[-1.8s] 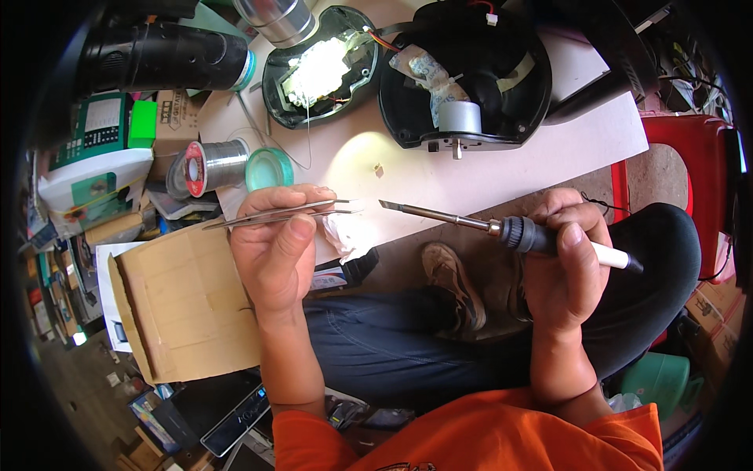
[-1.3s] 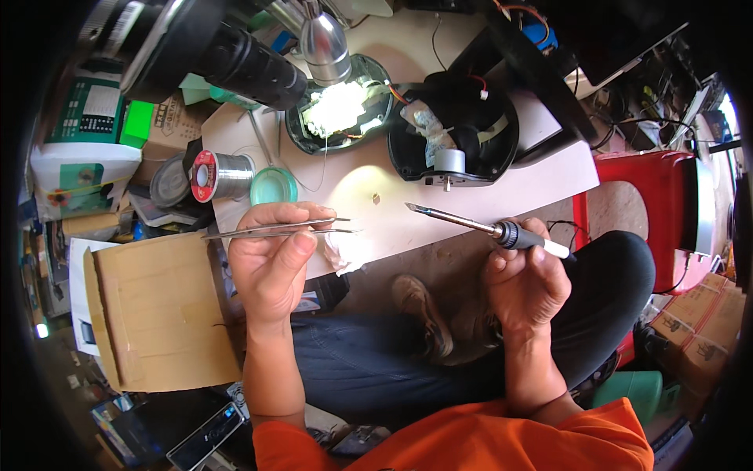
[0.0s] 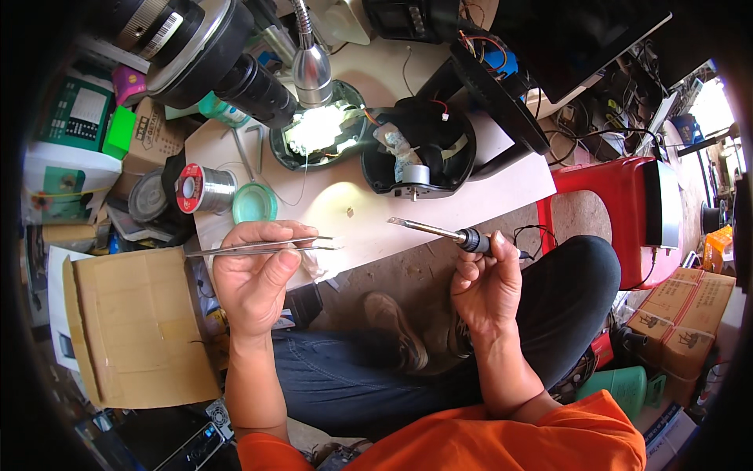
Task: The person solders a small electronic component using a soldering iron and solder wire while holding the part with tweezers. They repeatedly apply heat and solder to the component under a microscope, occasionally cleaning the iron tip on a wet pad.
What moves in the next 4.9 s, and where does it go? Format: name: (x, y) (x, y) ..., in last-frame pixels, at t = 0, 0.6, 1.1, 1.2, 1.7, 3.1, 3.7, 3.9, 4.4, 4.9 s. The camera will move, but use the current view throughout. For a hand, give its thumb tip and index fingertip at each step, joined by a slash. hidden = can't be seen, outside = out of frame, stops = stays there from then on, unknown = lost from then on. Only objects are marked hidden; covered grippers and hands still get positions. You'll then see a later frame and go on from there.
metal tweezers: (264, 247) (262, 247) (271, 241) (269, 237) (255, 202) (293, 159) (306, 165) stops
soldering iron with black grip and white handle: (473, 240) (472, 240) (469, 253) (477, 256) (473, 185) (426, 164) (440, 186) (423, 174) (425, 171) (423, 167)
black housing with circuit board: (318, 130) (318, 130) (318, 130) (318, 130) (318, 130) (325, 129) (335, 139) (319, 138) (330, 140) (329, 138)
left hand: (291, 258)/(282, 230) (290, 257)/(283, 230) (305, 239)/(293, 219) (300, 234)/(289, 214) (277, 181)/(266, 164) (338, 167)/(286, 119) (347, 165)/(302, 127) (343, 162)/(295, 130) stops
right hand: (502, 233)/(480, 241) (500, 233)/(482, 244) (505, 266)/(492, 249) (511, 272)/(504, 246) (490, 204)/(508, 181) (436, 174)/(440, 168) (417, 179)/(431, 174) (402, 173)/(413, 171) (393, 171)/(407, 161) (395, 168)/(407, 157)

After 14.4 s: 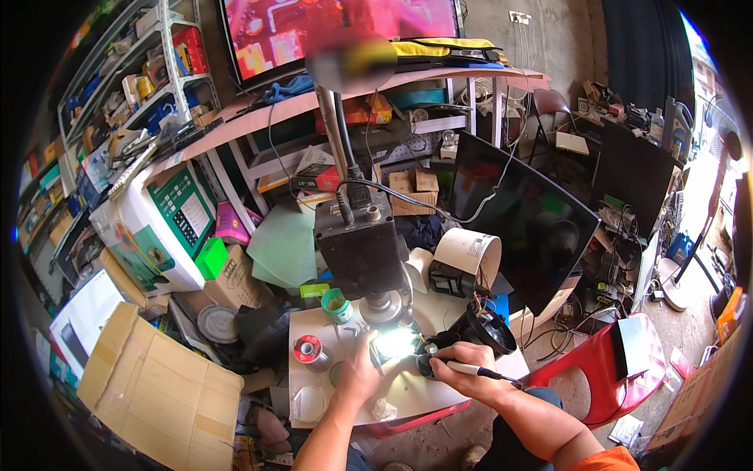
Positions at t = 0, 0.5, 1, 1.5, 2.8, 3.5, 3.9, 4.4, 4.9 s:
metal tweezers: (375, 354) (373, 354) hidden hidden (339, 367) (346, 355) (350, 350) (366, 363) (354, 354)
soldering iron with black grip and white handle: (446, 364) (444, 362) (436, 369) (477, 366) (515, 372) (491, 346) (475, 343) (463, 357) (449, 361)
black housing with circuit board: (395, 344) (392, 343) (412, 344) hidden (463, 387) (394, 341) stops
left hand: (399, 360)/(378, 331) (396, 360)/(374, 331) (374, 359)/(354, 324) (335, 318)/(322, 305) (354, 351)/(349, 341) (401, 365)/(368, 310) (383, 362)/(355, 333) (377, 365)/(368, 351) (367, 363)/(358, 344)
right hand: (433, 365)/(437, 357) (433, 365)/(437, 357) (426, 370)/(429, 362) (460, 374)/(454, 361) (506, 373)/(500, 362) (489, 345)/(493, 336) (475, 348)/(483, 338) (465, 364)/(469, 349) (450, 367)/(455, 356)

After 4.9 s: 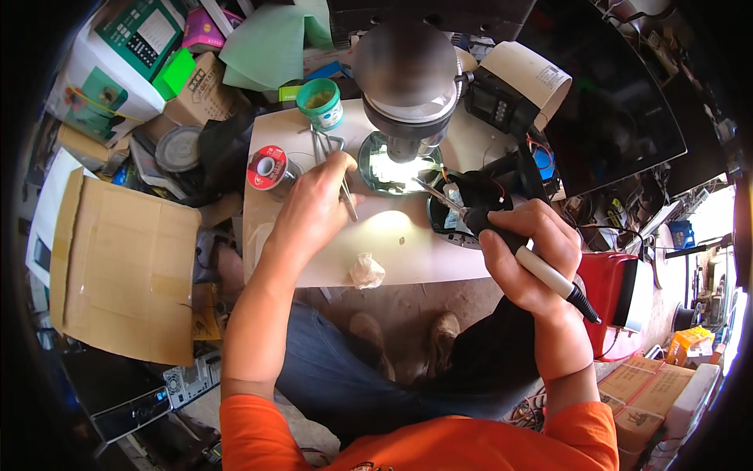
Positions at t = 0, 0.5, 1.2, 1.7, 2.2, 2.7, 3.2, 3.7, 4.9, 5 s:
metal tweezers: (339, 180) (361, 151) (343, 152) hidden hidden hidden hidden hidden hidden hidden
soldering iron with black grip and white handle: (489, 227) (479, 223) (478, 221) (471, 225) (469, 225) (475, 241) (464, 232) stops
left hand: (354, 195)/(347, 166) (390, 205)/(369, 124) (379, 173)/(352, 130) (348, 189)/(345, 174) (396, 203)/(382, 128) (399, 199)/(385, 141) (401, 201)/(382, 133) stops
right hand: (487, 237)/(501, 223) (471, 234)/(485, 221) (474, 224)/(484, 214) (466, 230)/(478, 221) (466, 229)/(473, 222) (460, 233)/(471, 227) (450, 233)/(459, 223) (450, 231)/(462, 222) (446, 233)/(455, 221) (447, 233)/(455, 221)

